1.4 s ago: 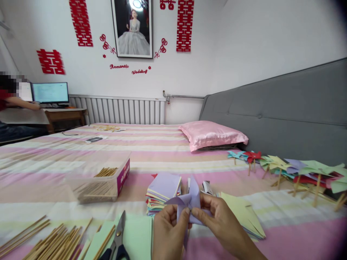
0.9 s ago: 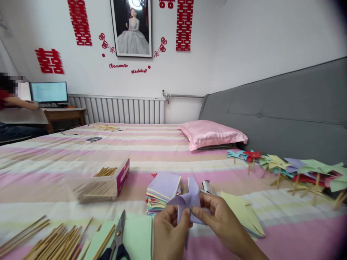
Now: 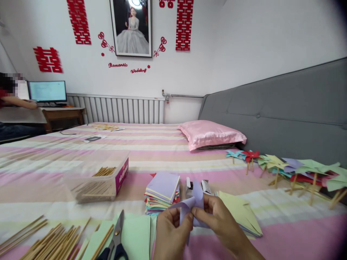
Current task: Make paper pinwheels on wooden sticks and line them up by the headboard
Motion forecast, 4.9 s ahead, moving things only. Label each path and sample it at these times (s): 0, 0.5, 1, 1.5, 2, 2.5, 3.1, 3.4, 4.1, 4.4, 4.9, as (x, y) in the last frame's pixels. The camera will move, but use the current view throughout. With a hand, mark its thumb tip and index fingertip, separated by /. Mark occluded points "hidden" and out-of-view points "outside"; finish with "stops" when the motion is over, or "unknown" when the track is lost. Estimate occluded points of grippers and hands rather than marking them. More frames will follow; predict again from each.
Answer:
purple paper pinwheel: (190, 206) (190, 207) (206, 190) (207, 193) (247, 215) (246, 215) (241, 214) (242, 216) stops
wooden stick: hidden hidden (186, 227) (184, 225) (201, 208) (220, 219) stops
left hand: (197, 212)/(196, 216) (195, 212)/(193, 217) (185, 210)/(188, 218) (177, 232)/(181, 235) (197, 214)/(199, 222) (215, 228)/(212, 236) (213, 228)/(211, 232) (214, 230)/(212, 236) (214, 228)/(211, 238) stops
right hand: (189, 207)/(187, 208) (190, 213)/(187, 210) (207, 190)/(201, 187) (207, 193)/(204, 191) (234, 203)/(235, 207) (232, 200)/(235, 207) (229, 202)/(230, 210) (222, 194)/(212, 190) (218, 189)/(208, 182) stops

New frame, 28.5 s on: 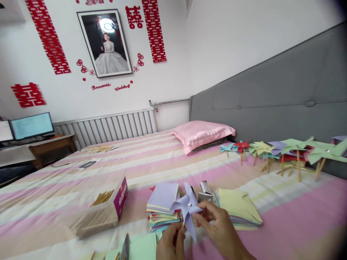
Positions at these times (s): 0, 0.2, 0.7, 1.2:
right hand: (195, 213)/(195, 215) (195, 213)/(196, 216) (195, 212)/(197, 215) (195, 210)/(199, 195)

